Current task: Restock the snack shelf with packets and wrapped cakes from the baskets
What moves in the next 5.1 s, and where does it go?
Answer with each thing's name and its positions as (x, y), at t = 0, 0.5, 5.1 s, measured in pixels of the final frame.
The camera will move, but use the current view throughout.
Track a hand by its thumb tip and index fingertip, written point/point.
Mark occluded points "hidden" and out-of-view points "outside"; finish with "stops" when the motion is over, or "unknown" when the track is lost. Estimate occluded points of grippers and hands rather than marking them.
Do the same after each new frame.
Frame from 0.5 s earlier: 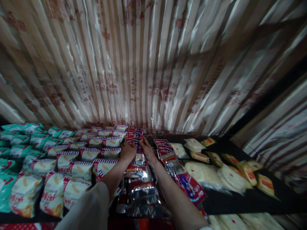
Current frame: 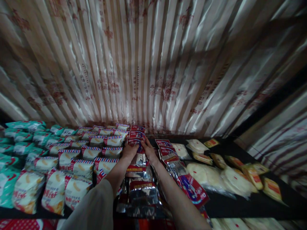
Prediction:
left hand: (137, 145)/(129, 145) (137, 145)/(129, 144) (141, 148)/(136, 142)
right hand: (142, 141)/(143, 136) (141, 141)/(144, 135) (152, 150)/(148, 146)

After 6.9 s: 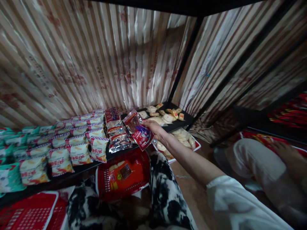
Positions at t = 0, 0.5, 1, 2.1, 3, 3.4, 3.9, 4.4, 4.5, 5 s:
red and silver foil snack packet: (138, 131) (142, 144) (146, 173) hidden (114, 127) (114, 126) (115, 126) (114, 125) (114, 125) (116, 127)
right hand: (142, 124)/(142, 123) (144, 136)/(143, 136) (143, 161)/(140, 160) unknown

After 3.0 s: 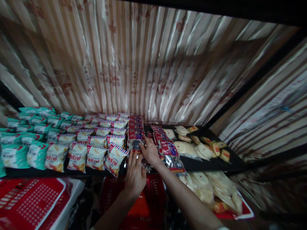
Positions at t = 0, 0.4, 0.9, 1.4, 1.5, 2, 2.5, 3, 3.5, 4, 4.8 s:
red and silver foil snack packet: (172, 156) (172, 156) (172, 156) (172, 156) (172, 156) (172, 159) (184, 169) (171, 164) (145, 133) (137, 135) (138, 137)
left hand: (140, 166)/(142, 154) (139, 166)/(142, 157) (139, 165)/(141, 155) (140, 163)/(142, 155) (140, 163)/(143, 156) (156, 189)/(162, 183) (161, 201)/(166, 192) (161, 192)/(166, 177) (144, 160)/(147, 147) (138, 159)/(140, 147) (140, 166)/(145, 157)
right hand: (141, 143)/(143, 136) (137, 140)/(135, 133) (131, 138)/(132, 132) (136, 134)/(135, 129) (144, 135)/(143, 131) (178, 164)/(182, 158) (188, 172)/(185, 170) (177, 170)/(173, 162) (148, 138)/(148, 131) (142, 138)/(143, 131) (150, 143)/(148, 139)

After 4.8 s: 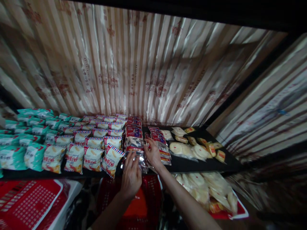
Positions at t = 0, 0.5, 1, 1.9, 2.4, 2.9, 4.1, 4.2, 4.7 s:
red and silver foil snack packet: (162, 148) (162, 148) (163, 147) (164, 165) (161, 154) (142, 129) (133, 124) (133, 124) (133, 135)
left hand: (136, 167)/(141, 158) (150, 186)/(157, 182) (153, 190)/(160, 186) (164, 166)/(167, 169) (164, 164)/(164, 160) (142, 140)/(139, 132) (137, 134)/(139, 130) (136, 134)/(139, 130) (149, 149)/(154, 147)
right hand: (146, 145)/(144, 140) (161, 159)/(160, 152) (160, 159)/(162, 152) (168, 186)/(159, 179) (167, 156)/(166, 150) (147, 129)/(147, 125) (137, 124)/(136, 125) (138, 124)/(136, 125) (155, 138)/(155, 136)

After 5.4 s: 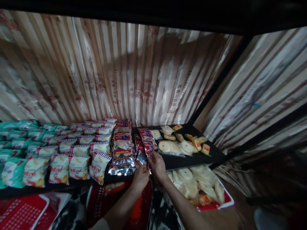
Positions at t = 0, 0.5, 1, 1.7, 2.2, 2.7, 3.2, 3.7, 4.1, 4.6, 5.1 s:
red and silver foil snack packet: (151, 150) (145, 164) (143, 157) (126, 125) (123, 125) (123, 125) (124, 128) stops
red and silver foil snack packet: (141, 153) (141, 153) (141, 153) (141, 153) (141, 153) (141, 153) (141, 153) (141, 152) (146, 161) (145, 164) (151, 167)
left hand: (150, 171)/(150, 167) (148, 162)/(147, 160) (139, 149)/(138, 150) (127, 138)/(129, 128) (125, 132)/(127, 127) (124, 131)/(125, 127) (125, 133)/(129, 131) (147, 167)/(153, 163) (148, 186)/(153, 186) (149, 192)/(153, 188) (145, 193)/(148, 187)
right hand: (151, 158)/(150, 156) (149, 171)/(147, 166) (150, 162)/(147, 157) (131, 125)/(134, 121) (128, 123)/(128, 123) (127, 124)/(128, 124) (136, 129)/(135, 127) (148, 160)/(145, 153) (149, 177)/(147, 165) (152, 180)/(144, 171) (159, 180)/(156, 179)

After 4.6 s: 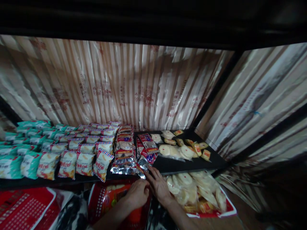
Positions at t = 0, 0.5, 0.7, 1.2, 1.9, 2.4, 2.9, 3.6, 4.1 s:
red and silver foil snack packet: (144, 164) (150, 167) (155, 166) (153, 166) (154, 161) stops
left hand: (147, 190)/(151, 187) (144, 191)/(147, 186) (141, 187)/(145, 180) (137, 182)/(138, 173) (136, 182)/(138, 172) (129, 178)/(135, 175) (123, 152)/(127, 145) (129, 151)/(128, 143) (130, 150)/(128, 143)
right hand: (151, 180)/(144, 172) (158, 180)/(154, 180) (163, 178)/(160, 178) (160, 180)/(155, 177) (135, 148)/(136, 146) unknown

